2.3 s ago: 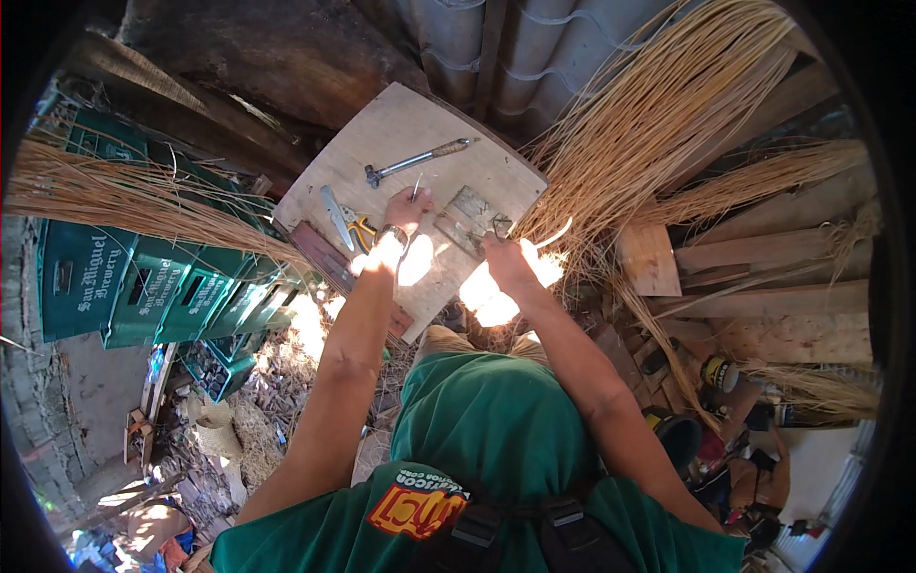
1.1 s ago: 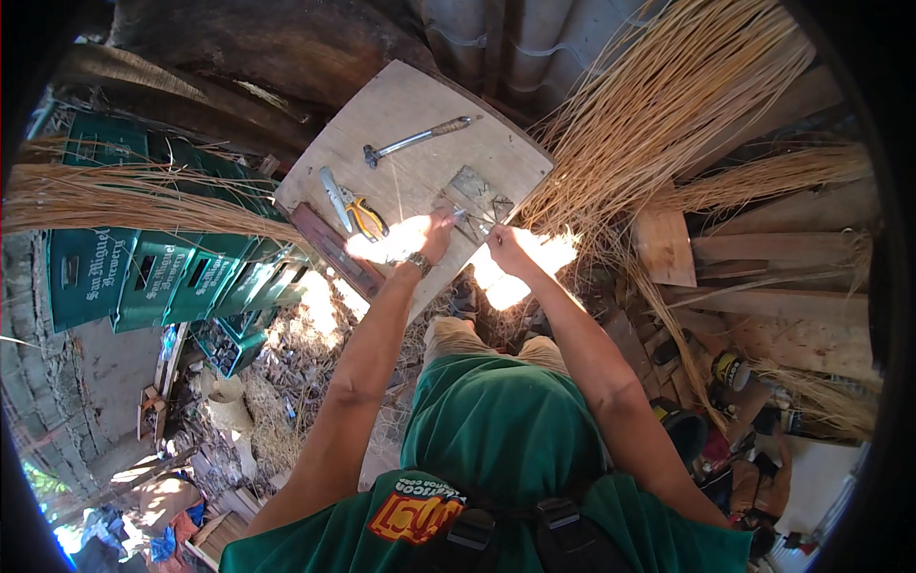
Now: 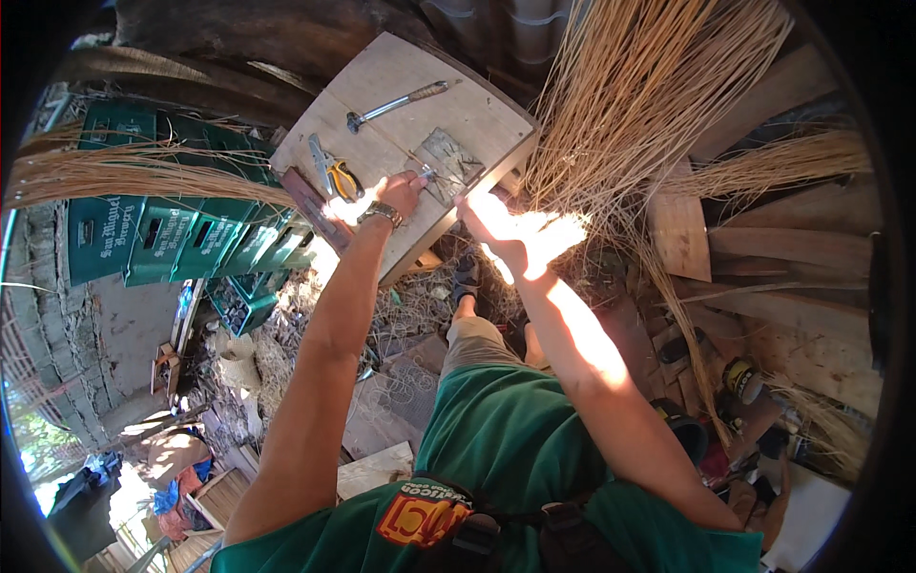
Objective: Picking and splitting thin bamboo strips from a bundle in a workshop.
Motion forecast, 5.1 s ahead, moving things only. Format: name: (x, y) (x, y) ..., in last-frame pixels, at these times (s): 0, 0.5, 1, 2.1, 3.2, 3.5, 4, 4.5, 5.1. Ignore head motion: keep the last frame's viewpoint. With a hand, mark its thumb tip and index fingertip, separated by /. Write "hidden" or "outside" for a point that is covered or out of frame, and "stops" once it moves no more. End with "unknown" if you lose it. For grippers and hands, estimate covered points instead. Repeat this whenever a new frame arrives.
small knife with teal handle: (425, 175) (427, 179) (423, 170) hidden (374, 166) (456, 220) (406, 127) outside (577, 136)
thin bamboo strip: (458, 198) (500, 242) (549, 307) (565, 287) (604, 270) (566, 295) (612, 35) hidden hidden
left hand: (426, 179)/(418, 187) (426, 180)/(418, 189) (420, 176)/(414, 178) (379, 307)/(383, 303) (385, 181)/(376, 190) (477, 224)/(478, 221) outside/(339, 19) outside (551, 167)/(562, 175)
right hand: (468, 215)/(466, 216) (539, 285)/(536, 278) (625, 390)/(630, 398) (596, 327)/(592, 317) (707, 327)/(706, 335) (634, 321)/(635, 318) (802, 235)/(798, 228) unknown

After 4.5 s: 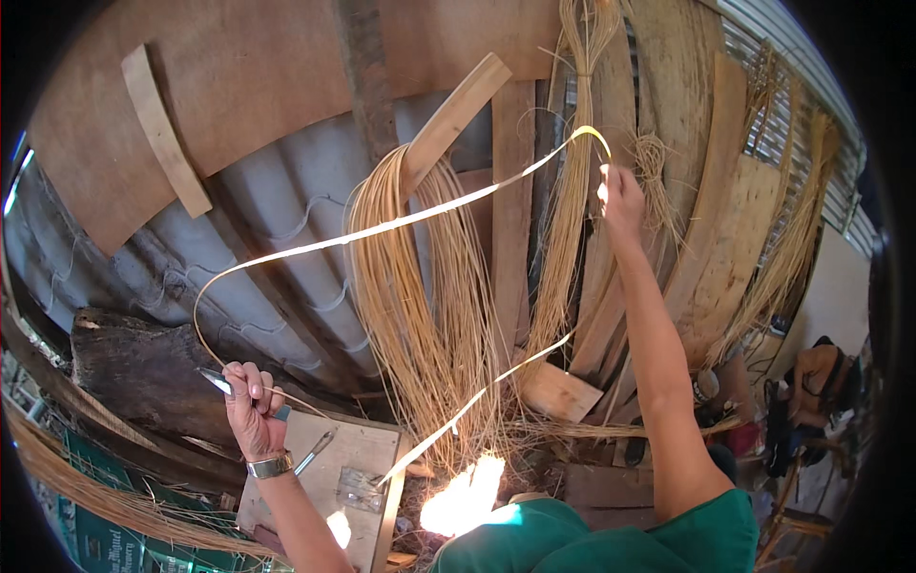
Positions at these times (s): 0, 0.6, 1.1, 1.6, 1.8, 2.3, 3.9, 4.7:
small knife with teal handle: (225, 384) (416, 418) (409, 468) (404, 511) hidden hidden outside (111, 491)
thin bamboo strip: (394, 223) (452, 177) hidden hidden hidden hidden hidden hidden
thin bamboo strip: hidden hidden hidden hidden hidden hidden (289, 572) (335, 539)
left hand: (232, 373)/(246, 372) (415, 446)/(424, 445) (436, 435)/(437, 432) (413, 510)/(418, 513) (340, 565)/(349, 567) (208, 524)/(197, 534) (284, 568)/(285, 567) (124, 484)/(129, 486)
right hand: (612, 174)/(605, 172) (473, 189)/(471, 198) (518, 350)/(516, 355) (551, 421)/(555, 429) (558, 466)/(560, 469) (467, 509)/(471, 506) outside/(303, 570) (624, 477)/(627, 476)

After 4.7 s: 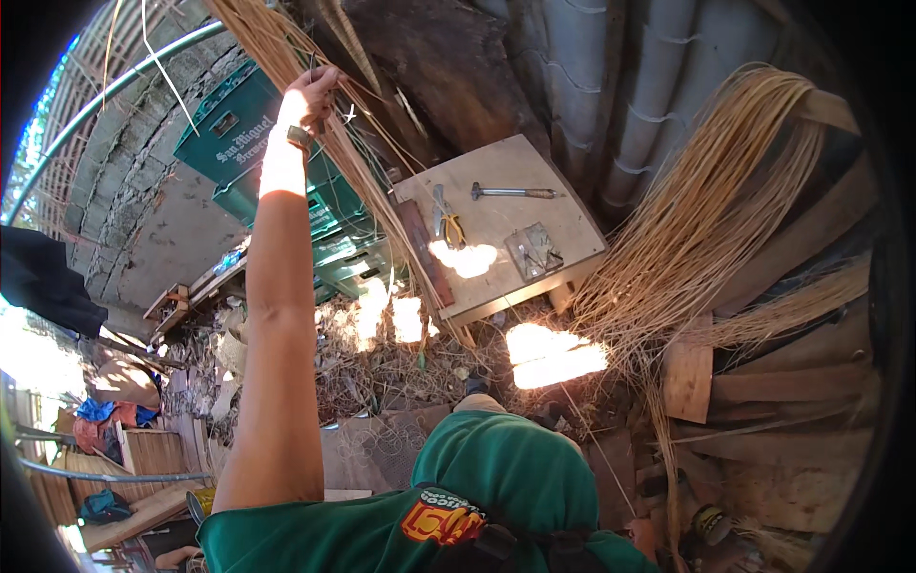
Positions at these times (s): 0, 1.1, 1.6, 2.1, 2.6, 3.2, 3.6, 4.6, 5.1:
small knife with teal handle: (313, 72) (528, 236) (549, 261) (569, 286) (579, 275) (498, 127) (498, 163) (497, 231) (501, 233)
thin bamboo strip: (472, 265) (581, 321) (597, 333) (646, 387) (653, 306) (555, 238) (481, 204) (498, 214) (502, 211)
left hand: (335, 73)/(338, 78) (546, 237)/(546, 234) (588, 298)/(579, 288) (616, 342)/(617, 339) (581, 293)/(577, 295) (517, 139)/(515, 132) (464, 174)/(458, 175) (513, 238)/(506, 237) (518, 238)/(508, 239)
right hand: (631, 492)/(632, 494) (638, 461)/(634, 466) (670, 441)/(661, 444) (678, 437)/(674, 438) (692, 414)/(707, 408) (603, 408)/(598, 409) (533, 271)/(533, 280) (532, 281)/(536, 277) (538, 282)/(538, 279)

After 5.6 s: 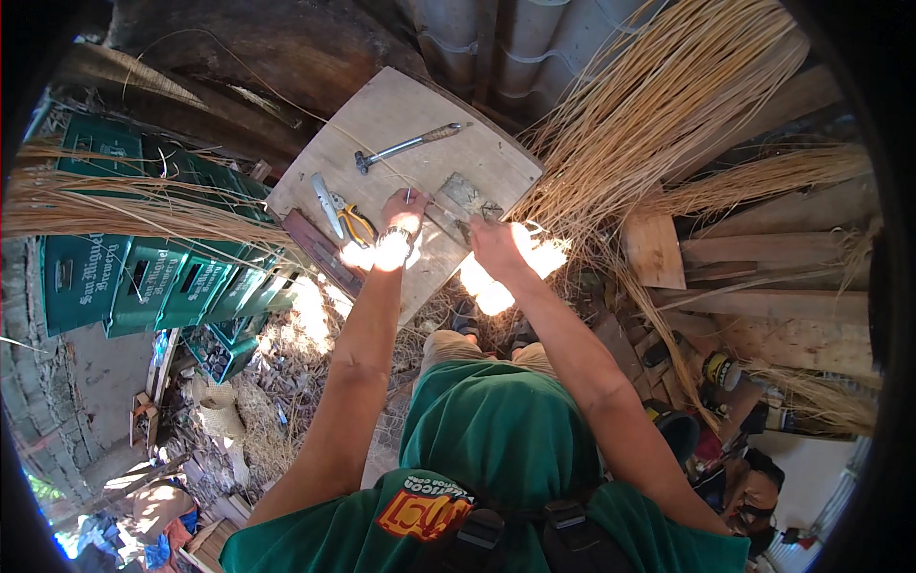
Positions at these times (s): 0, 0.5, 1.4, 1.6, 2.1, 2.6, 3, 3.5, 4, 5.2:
small knife with teal handle: (408, 196) (408, 194) (446, 222) (439, 220) (433, 216) (440, 208) (440, 214) (440, 211) hidden (484, 230)
thin bamboo strip: (396, 173) (396, 173) (411, 186) (420, 194) (522, 304) (497, 257) (480, 254) (552, 342) (543, 344) (781, 45)
left hand: (428, 195)/(416, 198) (427, 195)/(418, 199) (447, 227)/(439, 236) (442, 224)/(431, 232) (435, 221)/(426, 231) (432, 220)/(423, 232) (442, 216)/(430, 228) (437, 215)/(427, 228) (534, 351)/(526, 347) (498, 220)/(500, 219)
right hand: (474, 234)/(473, 231) (480, 250)/(475, 236) (498, 252)/(488, 236) (481, 245)/(487, 257) (627, 407)/(630, 412) (510, 284)/(511, 271) (497, 264)/(496, 262) (662, 476)/(666, 475) (558, 363)/(557, 362) unknown

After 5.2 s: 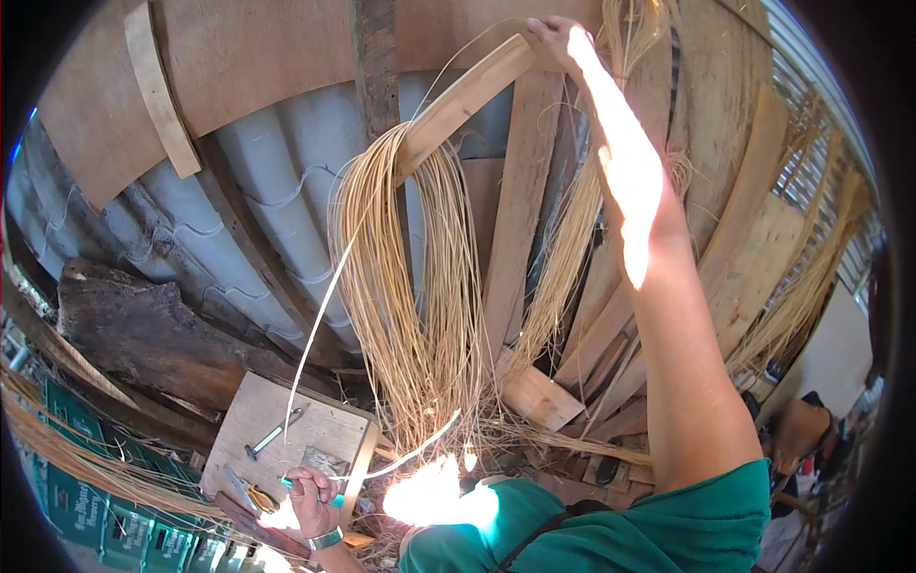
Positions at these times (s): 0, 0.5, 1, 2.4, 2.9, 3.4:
small knife with teal handle: (296, 486) hidden hidden (205, 525) (138, 497) hidden
thin bamboo strip: hidden hidden hidden (253, 538) (264, 530) (358, 486)
left hand: (302, 477)/(305, 476) (392, 455)/(390, 452) (408, 489)/(408, 482) (207, 516)/(209, 512) (149, 486)/(154, 486) outside

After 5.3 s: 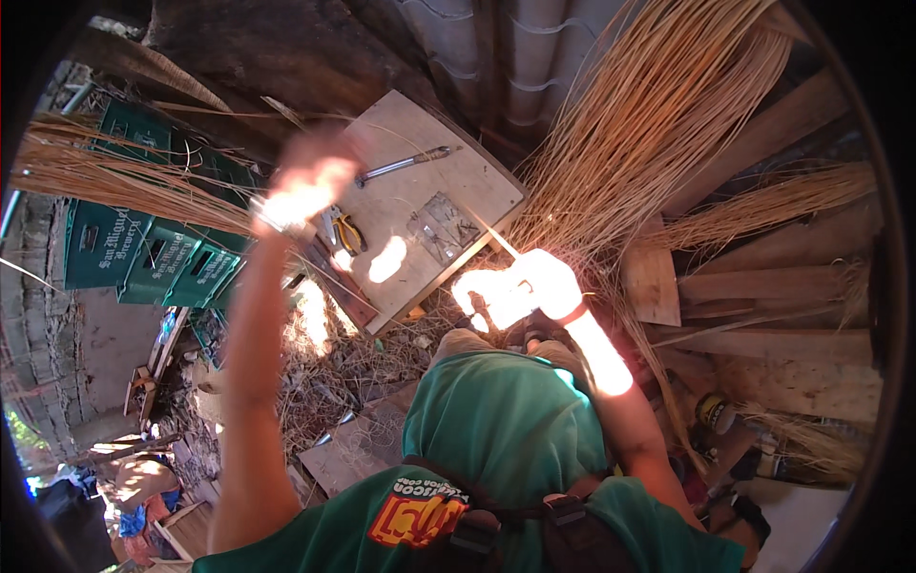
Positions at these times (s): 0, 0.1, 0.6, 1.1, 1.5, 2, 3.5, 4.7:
small knife with teal handle: hidden hidden hidden hidden (355, 181) (335, 158) (394, 209) (431, 243)
thin bamboo strip: (484, 225) (465, 246) (354, 157) (391, 206) (391, 198) (390, 206) (414, 216) (407, 210)
left hand: (365, 153)/(362, 156) (456, 242)/(457, 240) (290, 102)/(294, 108) (430, 236)/(430, 249) (371, 185)/(375, 186) (347, 153)/(347, 157) (415, 214)/(411, 213) (428, 247)/(425, 253)
right hand: (518, 282)/(513, 283) (476, 263)/(479, 268) (502, 282)/(493, 285) (469, 255)/(467, 264) (479, 266)/(477, 274) (463, 255)/(465, 261) (461, 258)/(459, 254) (453, 259)/(453, 264)

